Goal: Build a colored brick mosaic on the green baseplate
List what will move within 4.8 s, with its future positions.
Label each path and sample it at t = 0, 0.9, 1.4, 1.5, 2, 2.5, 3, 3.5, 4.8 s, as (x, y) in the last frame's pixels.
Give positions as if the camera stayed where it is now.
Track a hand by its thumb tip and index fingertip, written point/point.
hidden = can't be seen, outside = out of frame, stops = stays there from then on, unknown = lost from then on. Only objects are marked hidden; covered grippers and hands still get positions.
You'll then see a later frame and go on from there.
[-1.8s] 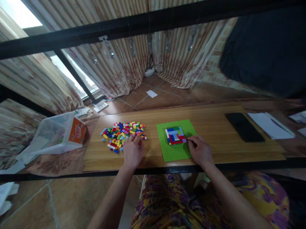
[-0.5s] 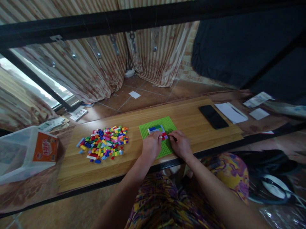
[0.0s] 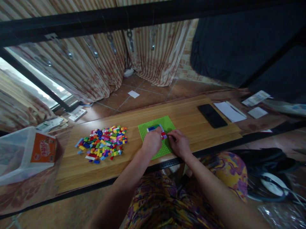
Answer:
left hand: (160, 137)/(161, 134) (161, 135)/(164, 134) (164, 136)/(165, 138) (164, 136)/(165, 139) (161, 136)/(163, 138) stops

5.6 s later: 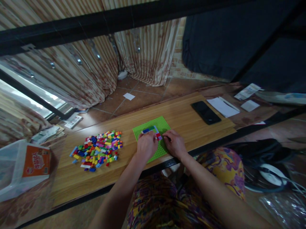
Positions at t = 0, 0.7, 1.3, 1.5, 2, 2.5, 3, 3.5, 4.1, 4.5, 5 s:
left hand: (155, 139)/(156, 139) (155, 138)/(157, 140) (156, 139)/(158, 141) (156, 138)/(158, 141) (155, 138)/(158, 138) (155, 138)/(157, 138) (140, 141)/(143, 142) (107, 173)/(103, 182) (114, 163)/(117, 157) (115, 160)/(117, 157) (116, 160)/(116, 155)

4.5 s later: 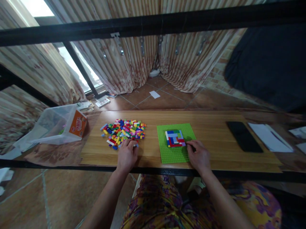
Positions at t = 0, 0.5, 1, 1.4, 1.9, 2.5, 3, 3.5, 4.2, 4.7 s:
small light blue brick: hidden hidden hidden hidden hidden (123, 150) (123, 148) (125, 151) (128, 155) (131, 152)
left hand: (136, 146)/(138, 144) (136, 146)/(137, 142) (120, 144)/(120, 140) (109, 147)/(107, 142) (121, 148)/(121, 146) (122, 151)/(124, 150) (123, 150)/(123, 146) (123, 152)/(126, 150) (127, 156)/(128, 157) (130, 153)/(132, 154)

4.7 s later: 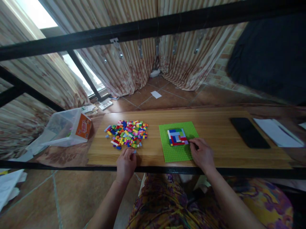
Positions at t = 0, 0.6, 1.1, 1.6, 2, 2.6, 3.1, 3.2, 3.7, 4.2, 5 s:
small light blue brick: (134, 152) (137, 152) (172, 143) (180, 138) (180, 137) hidden hidden hidden hidden hidden hidden
dark blue brick: hidden hidden hidden hidden hidden hidden hidden hidden (124, 124) (122, 124) (136, 122)
left hand: (133, 153)/(135, 153) (136, 154)/(136, 156) (171, 144)/(173, 144) (179, 142)/(182, 134) (178, 140)/(182, 137) (179, 140)/(182, 140) (176, 139)/(180, 131) (166, 137)/(169, 129) (117, 138)/(117, 133) (120, 127)/(123, 121) (138, 127)/(138, 122)

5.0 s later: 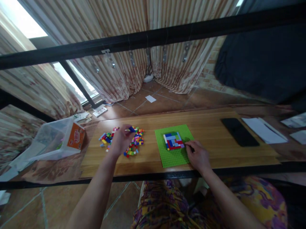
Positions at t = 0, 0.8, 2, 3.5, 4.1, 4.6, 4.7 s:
dark blue brick: (131, 129) (169, 143) (173, 149) (168, 138) (168, 138) hidden hidden
left hand: (134, 134)/(133, 128) (164, 146)/(170, 138) (171, 151)/(172, 149) (169, 141)/(170, 135) (170, 140)/(167, 132) (171, 141)/(165, 129) (171, 141)/(165, 130)

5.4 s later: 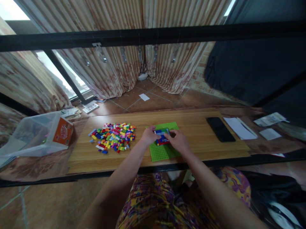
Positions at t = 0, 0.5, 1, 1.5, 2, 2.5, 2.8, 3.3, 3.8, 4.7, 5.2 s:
left hand: (160, 138)/(159, 131) (159, 139)/(157, 131) (158, 138)/(159, 132) (134, 155)/(134, 153) (119, 162)/(119, 158) (119, 165)/(122, 161) (107, 156)/(104, 151) (107, 152)/(105, 150) (112, 153)/(110, 148) (113, 144)/(116, 139) (109, 141)/(110, 139)
right hand: (166, 133)/(169, 132) (164, 134)/(168, 133) (163, 135)/(168, 133) (189, 132)/(186, 135) (189, 141)/(188, 140) stops

